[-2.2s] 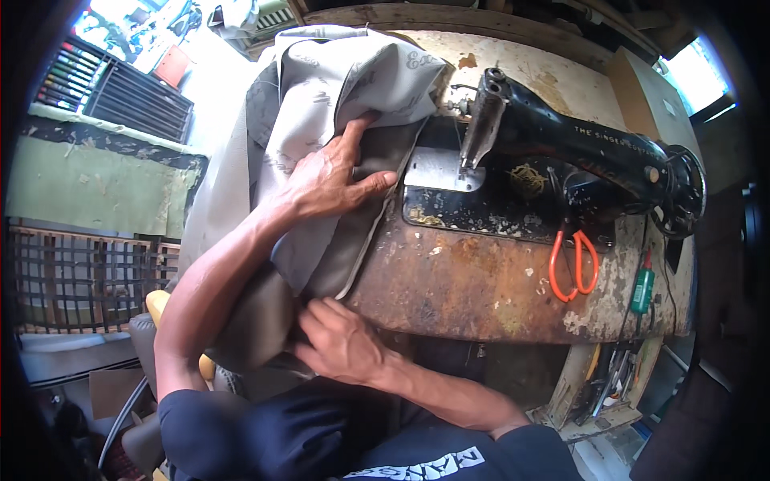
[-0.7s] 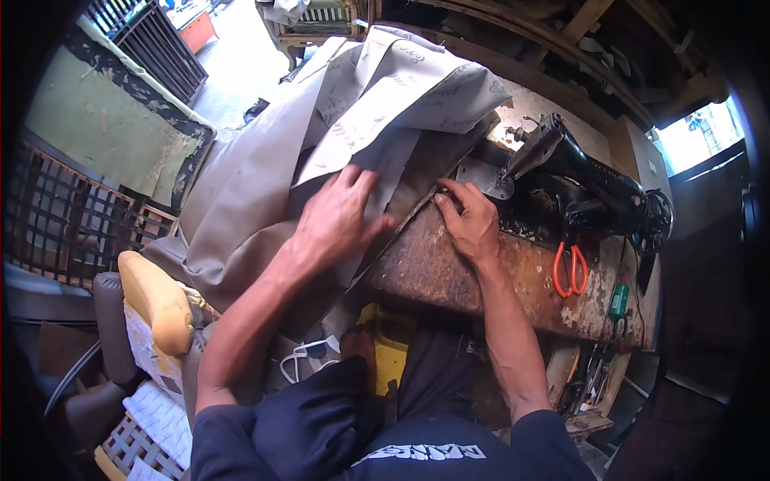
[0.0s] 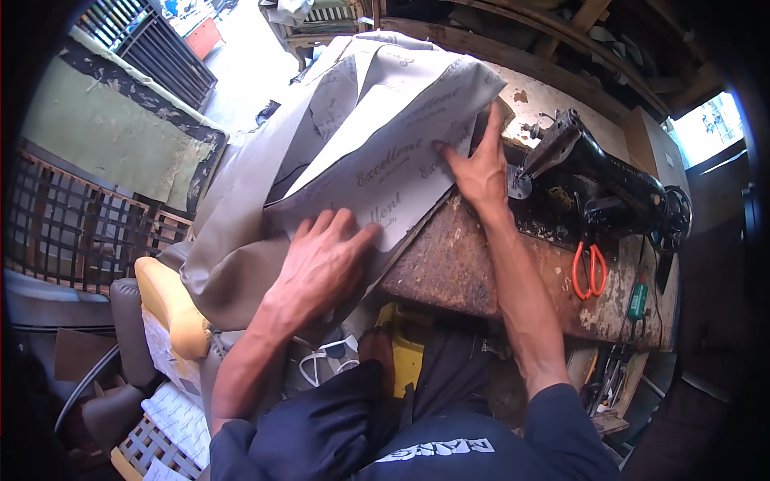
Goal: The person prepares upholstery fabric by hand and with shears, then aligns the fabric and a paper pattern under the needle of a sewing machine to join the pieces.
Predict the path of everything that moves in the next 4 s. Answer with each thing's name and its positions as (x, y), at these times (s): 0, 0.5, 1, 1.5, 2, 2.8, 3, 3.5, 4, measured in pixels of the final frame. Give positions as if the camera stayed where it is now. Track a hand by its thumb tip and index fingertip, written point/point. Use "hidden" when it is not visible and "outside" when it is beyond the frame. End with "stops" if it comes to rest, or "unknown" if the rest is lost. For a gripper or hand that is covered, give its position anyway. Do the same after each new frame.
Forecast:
grey-brown upholstery fabric with printed backing: (337, 166) (349, 166) (342, 165) (358, 162) (357, 162) (358, 145) (364, 147) (346, 144) (354, 149)
left hand: (349, 262)/(371, 238) (377, 250)/(399, 225) (350, 288)/(372, 237) (406, 247)/(423, 202) (401, 248)/(423, 210) (408, 246)/(426, 203) (409, 246)/(427, 202) (407, 247)/(429, 203) (412, 247)/(435, 203)
right hand: (442, 141)/(500, 93) (451, 127)/(476, 113) (445, 136)/(479, 102) (445, 170)/(457, 127) (444, 175)/(458, 130) (449, 120)/(477, 85) (483, 94)/(489, 81) (461, 115)/(471, 77) (472, 127)/(476, 124)

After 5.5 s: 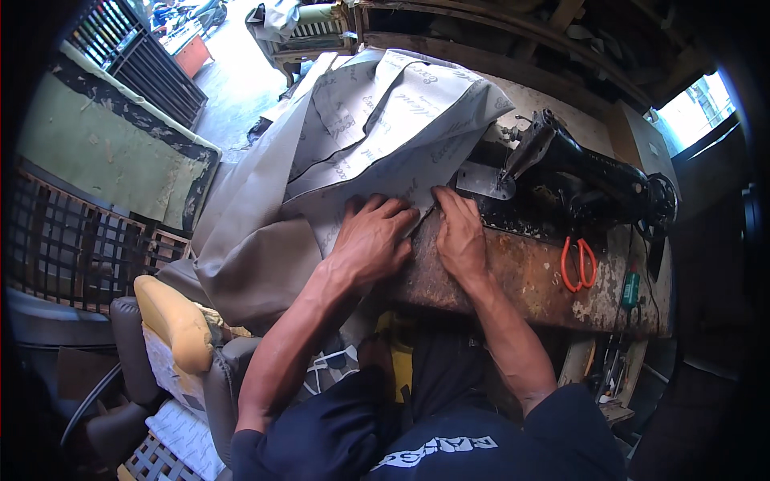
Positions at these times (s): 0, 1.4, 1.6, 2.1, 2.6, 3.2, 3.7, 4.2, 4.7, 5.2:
grey-brown upholstery fabric with printed backing: (343, 168) (336, 175) (321, 183) (315, 206) (320, 212) (323, 205) (331, 195) (338, 196) (355, 204) (346, 231)
left hand: (401, 245)/(416, 211) (390, 238)/(413, 210) (382, 233)/(411, 202) (311, 334)/(312, 329) (307, 347)/(321, 322) (305, 347)/(323, 325) (307, 347)/(322, 328) (348, 352)/(342, 336) (306, 219)/(285, 186) (355, 73)/(322, 92)
right hand: (448, 217)/(438, 187) (422, 254)/(417, 229) (413, 259)/(402, 238) (416, 256)/(397, 240) (416, 254)/(398, 238) (411, 260)/(393, 239) (402, 267)/(390, 243) (381, 293)/(358, 270) (384, 331)/(369, 317) (426, 289)/(421, 246)

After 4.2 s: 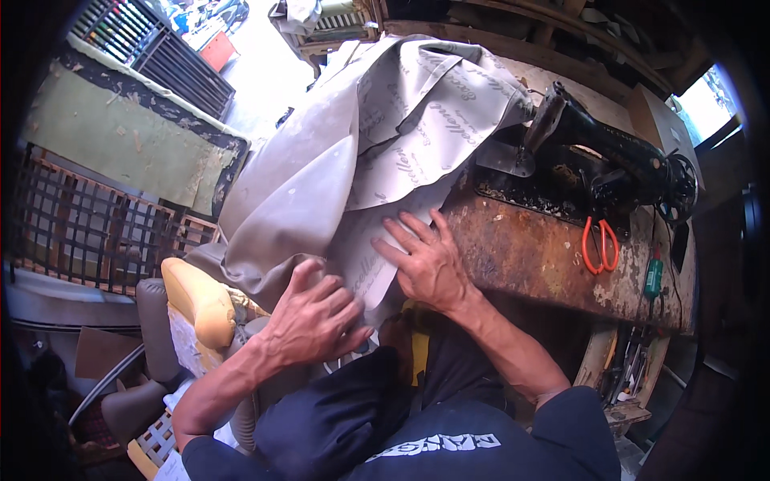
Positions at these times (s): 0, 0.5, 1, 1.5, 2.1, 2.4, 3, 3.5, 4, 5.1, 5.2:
grey-brown upholstery fabric with printed backing: (359, 168) (376, 178) (367, 204) (382, 181) (382, 150) (378, 182) (371, 163) (403, 172) (404, 166) (402, 181) (400, 186)
left hand: (363, 321)/(357, 305) (329, 193)/(310, 163) (372, 54)/(342, 73) (429, 38)/(427, 24) outside (445, 68)/outside (424, 1)/outside (477, 106)/(484, 100) (487, 103)/(492, 99) stops
right hand: (400, 266)/(378, 242) (401, 305)/(387, 289) (442, 258)/(439, 218) (394, 159)/(408, 128) (457, 68)/(473, 64) (438, 73)/(433, 68) (428, 110)/(427, 111) (451, 187)/(473, 156) (448, 188)/(465, 164) stops

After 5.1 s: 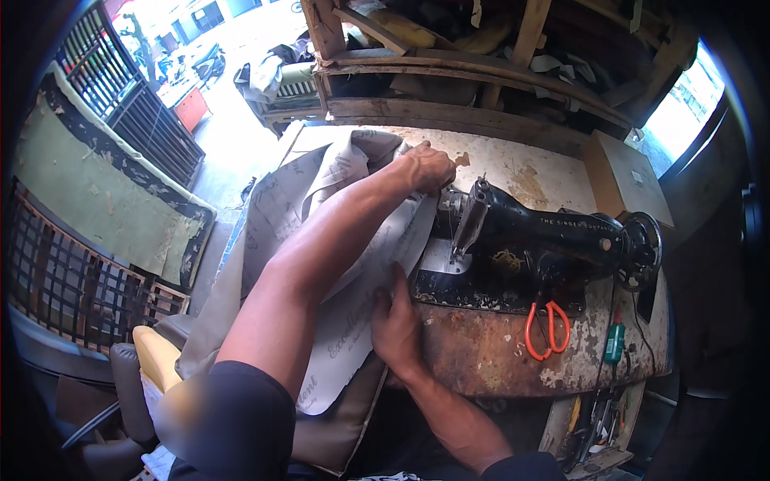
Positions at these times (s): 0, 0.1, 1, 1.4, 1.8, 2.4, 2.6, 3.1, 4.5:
left hand: (433, 182)/(435, 187) (432, 182)/(435, 187) (440, 179)/(442, 177) (429, 193)/(430, 188) (421, 210)/(415, 205) (431, 192)/(433, 187) (432, 189)/(435, 186) (435, 185)/(436, 182) (431, 201)/(424, 191)
right hand: (381, 293)/(398, 262) (381, 292)/(396, 263) (382, 292)/(399, 259) (379, 294)/(394, 265) (375, 294)/(390, 265) (379, 293)/(392, 265) (380, 294)/(391, 266) (380, 293)/(394, 263) (364, 285)/(383, 258)

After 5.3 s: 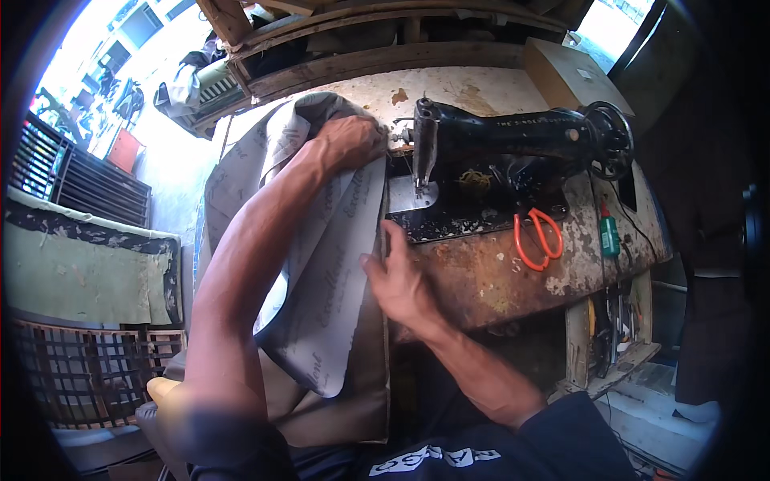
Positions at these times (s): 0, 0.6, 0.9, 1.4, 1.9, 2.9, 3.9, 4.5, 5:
grey-brown upholstery fabric with printed backing: (310, 253) (334, 312) (340, 315) (339, 310) (346, 306) (343, 299) (344, 294) (354, 287) (344, 292)
left hand: (381, 147)/(369, 142) (414, 218)/(409, 191) (417, 232)/(413, 198) (412, 228)/(407, 197) (419, 230)/(415, 200) (418, 220)/(415, 199) (427, 221)/(424, 200) (395, 209)/(404, 198) (386, 233)/(413, 227)
right hand: (366, 259)/(387, 224) (436, 337)/(441, 325) (440, 351)/(445, 343) (516, 259)/(512, 246) (619, 111)/(622, 125) (615, 103)/(609, 111) (639, 126)/(623, 125) (441, 305)/(427, 283) (434, 317)/(410, 300)

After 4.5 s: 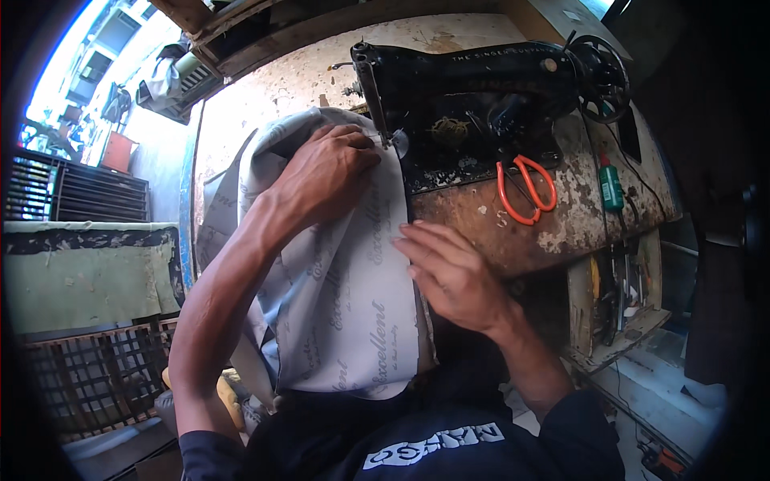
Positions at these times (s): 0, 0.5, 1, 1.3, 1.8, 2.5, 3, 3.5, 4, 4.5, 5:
left hand: (365, 166)/(375, 154) (358, 193)/(388, 184) (326, 171)/(330, 167) (332, 170)/(378, 156) (363, 181)/(386, 167) (366, 182)/(394, 162) (368, 178)/(396, 161) (366, 168)/(394, 156) (359, 157)/(392, 150) (364, 157)/(394, 148) (363, 164)/(392, 151)
right hand: (419, 267)/(400, 243) (415, 279)/(387, 262) (405, 304)/(376, 276) (393, 312)/(375, 283) (413, 315)/(406, 296) (409, 110)/(400, 92) (410, 116)/(392, 88) (407, 114)/(391, 91) (411, 116)/(394, 96) (398, 109)/(394, 69) (546, 18)/(542, 33)

